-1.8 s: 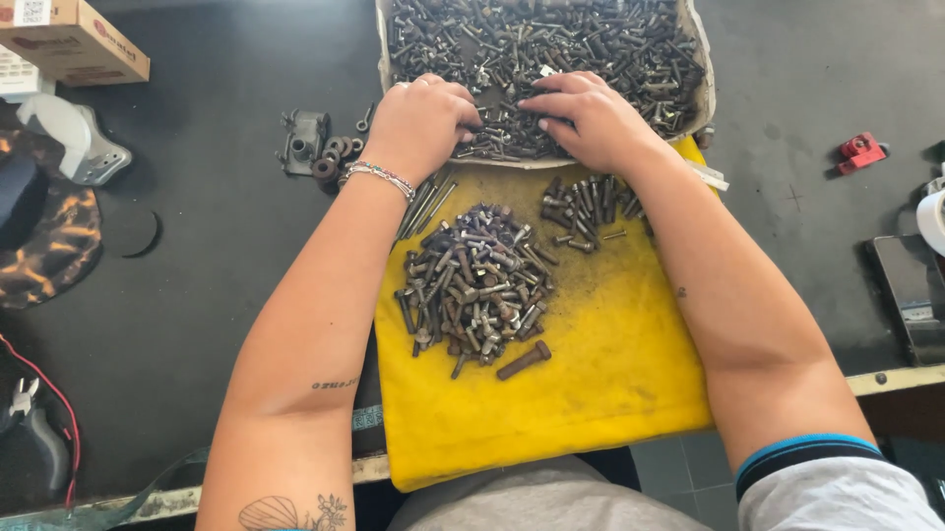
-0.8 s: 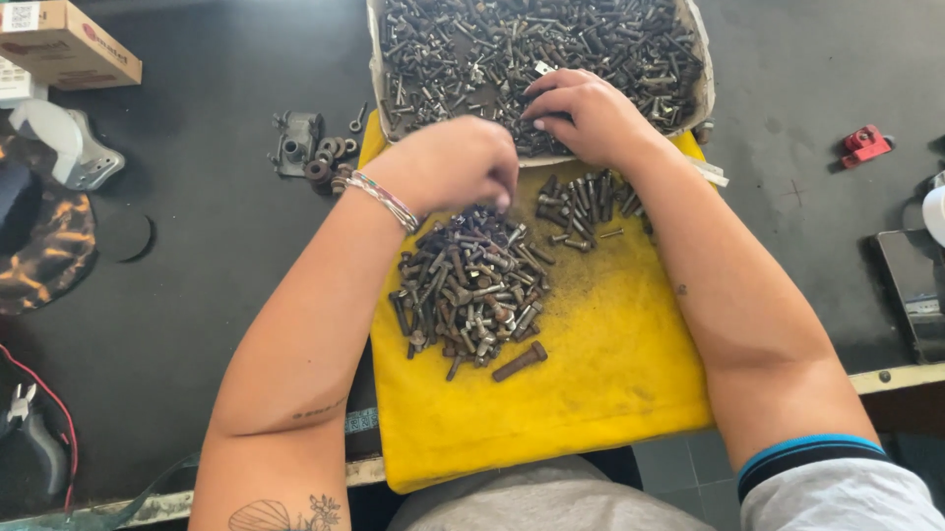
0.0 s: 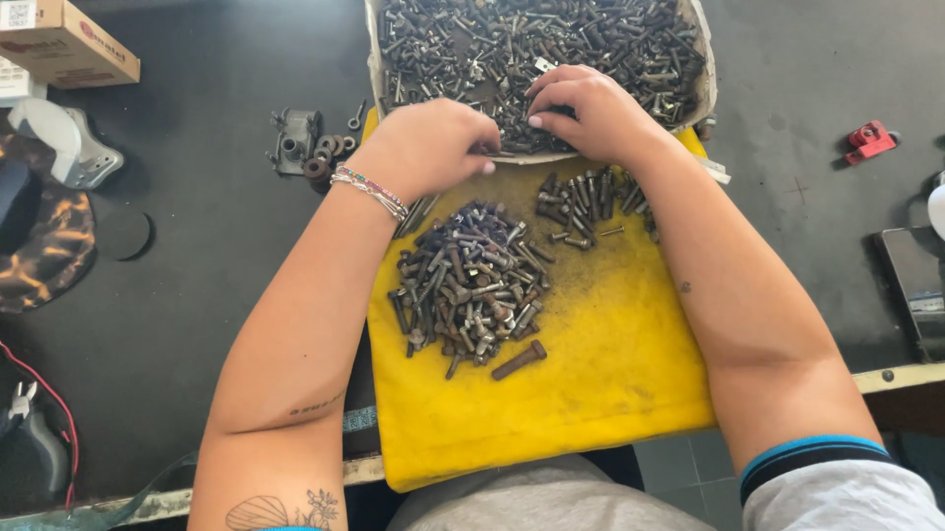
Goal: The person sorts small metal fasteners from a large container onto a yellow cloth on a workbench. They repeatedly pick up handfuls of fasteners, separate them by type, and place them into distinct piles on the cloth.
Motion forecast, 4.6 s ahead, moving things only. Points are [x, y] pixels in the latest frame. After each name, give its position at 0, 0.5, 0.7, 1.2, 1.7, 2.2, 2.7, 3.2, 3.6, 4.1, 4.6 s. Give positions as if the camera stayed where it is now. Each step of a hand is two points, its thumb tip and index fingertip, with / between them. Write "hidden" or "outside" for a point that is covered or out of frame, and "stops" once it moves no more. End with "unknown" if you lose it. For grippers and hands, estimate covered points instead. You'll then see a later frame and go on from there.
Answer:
left hand: [487, 165]/[486, 155] [409, 67]/[429, 49] [399, 60]/[415, 48] [411, 78]/[417, 79] [411, 80]/[418, 81] [408, 75]/[417, 76] [397, 71]/[390, 20] [392, 70]/[377, 10] [382, 72]/[373, 8] [383, 75]/[378, 8] [384, 77]/[380, 14]
right hand: [535, 119]/[533, 118] [532, 126]/[529, 119] [532, 125]/[529, 117] [574, 86]/[561, 48] [572, 93]/[552, 83] [573, 96]/[553, 80] [577, 101]/[550, 87] [506, 81]/[490, 66] [446, 25]/[416, 20] [396, 43]/[391, 28] [409, 57]/[419, 39]

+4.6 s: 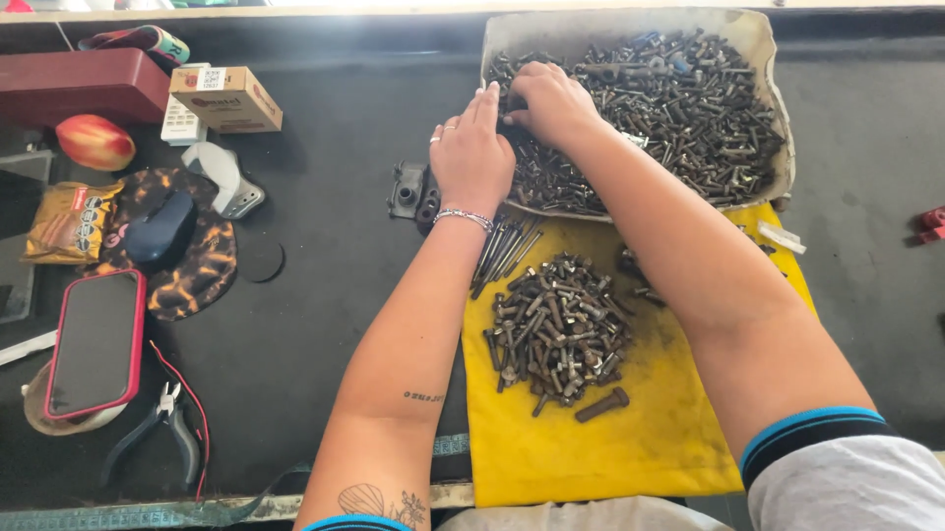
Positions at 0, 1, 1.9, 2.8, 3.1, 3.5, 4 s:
left hand: [489, 138]/[493, 87] [573, 168]/[580, 153] [629, 181]/[623, 181] [626, 199]/[629, 194] [633, 210]/[624, 202] [739, 242]/[743, 248] [725, 210]/[726, 198]
right hand: [507, 120]/[516, 105] [652, 280]/[652, 256] [679, 261]/[673, 252] [625, 349]/[638, 312] [629, 355]/[641, 324] [640, 355]/[625, 316] [635, 357]/[648, 331]

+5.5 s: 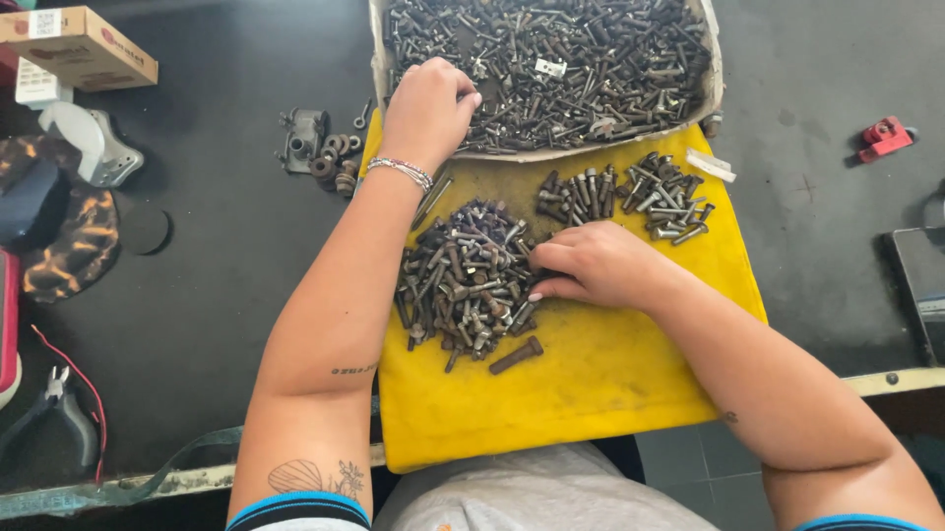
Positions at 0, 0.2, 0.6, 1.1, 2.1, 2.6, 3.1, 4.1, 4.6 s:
left hand: [476, 95]/[471, 101] [467, 100]/[469, 92] [470, 107]/[475, 90] [559, 95]/[559, 80] [566, 69]/[559, 68] [582, 59]/[558, 69] [570, 97]/[549, 115] [496, 195]/[500, 174] [511, 74]/[504, 55]
right hand: [531, 297]/[543, 269] [532, 297]/[543, 269] [532, 296]/[544, 270] [532, 298]/[546, 271] [537, 298]/[548, 270] [535, 297]/[550, 269] [535, 296]/[548, 271] [537, 268]/[550, 253] [536, 271]/[560, 254]

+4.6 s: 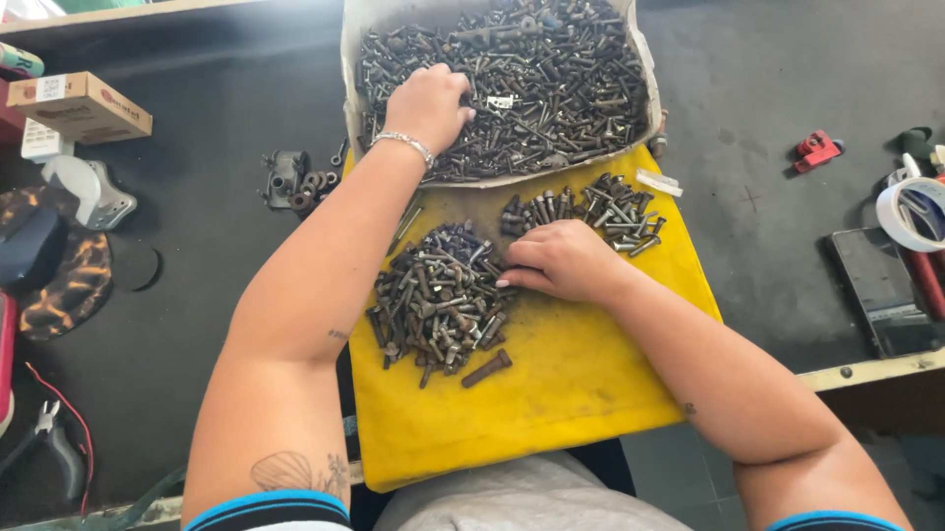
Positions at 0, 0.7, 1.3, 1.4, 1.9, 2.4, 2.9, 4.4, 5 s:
left hand: [472, 109]/[465, 93] [465, 93]/[463, 92] [518, 125]/[514, 117] [518, 126]/[513, 111] [507, 121]/[517, 132] [461, 97]/[473, 100] [354, 223]/[360, 211] [500, 65]/[486, 59] [485, 68]/[497, 83]

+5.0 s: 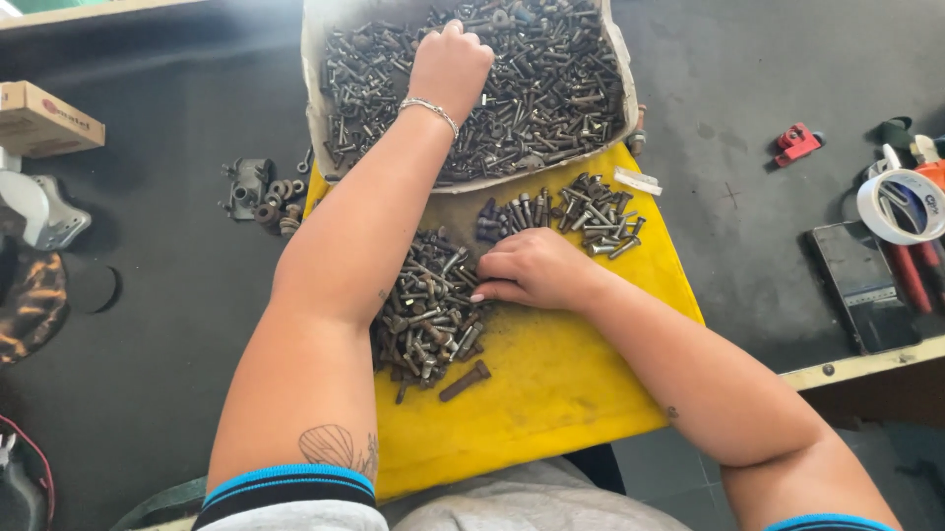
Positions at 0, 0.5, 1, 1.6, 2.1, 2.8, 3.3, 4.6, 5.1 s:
left hand: [454, 67]/[467, 82] [468, 62]/[473, 35] [407, 249]/[411, 214] [407, 228]/[412, 204] [468, 133]/[470, 125] [437, 78]/[423, 71] [483, 84]/[475, 96] [502, 146]/[471, 153] [498, 82]/[486, 75]
right hand: [473, 297]/[494, 280] [475, 297]/[493, 277] [471, 301]/[483, 287] [473, 298]/[485, 283] [472, 301]/[490, 282] [474, 304]/[495, 286] [472, 305]/[494, 285] [509, 205]/[523, 210] [499, 220]/[520, 223]

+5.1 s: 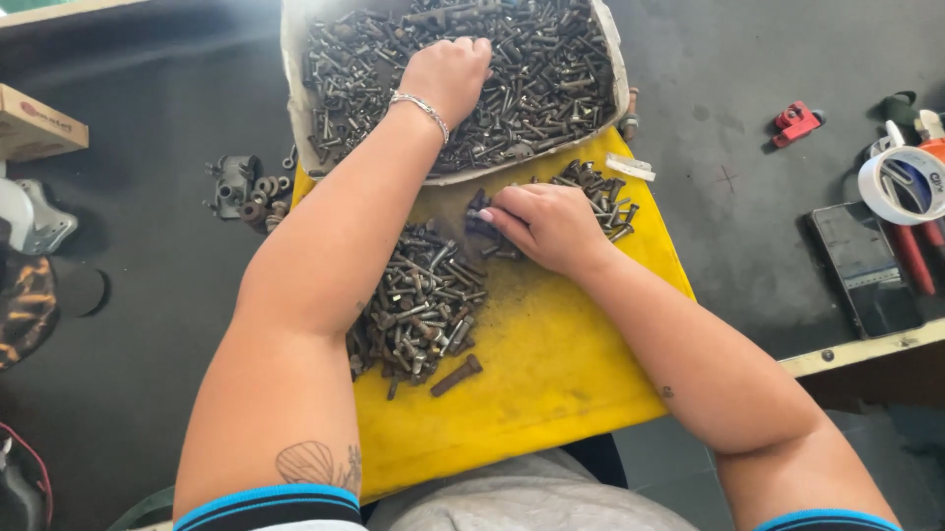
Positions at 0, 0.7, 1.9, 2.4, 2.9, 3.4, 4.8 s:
small silver metal plate: hidden hidden [467, 133] [388, 162] [312, 209] [298, 280] hidden
left hand: [486, 69]/[474, 63] [455, 97]/[442, 103] [449, 127]/[461, 119] [383, 159]/[389, 148] [296, 213]/[306, 194] [290, 292]/[290, 268] [331, 214]/[335, 196]
right hand: [488, 213]/[509, 215] [477, 231]/[496, 230] [476, 233]/[499, 233] [475, 235]/[496, 235] [475, 233]/[487, 231] stops

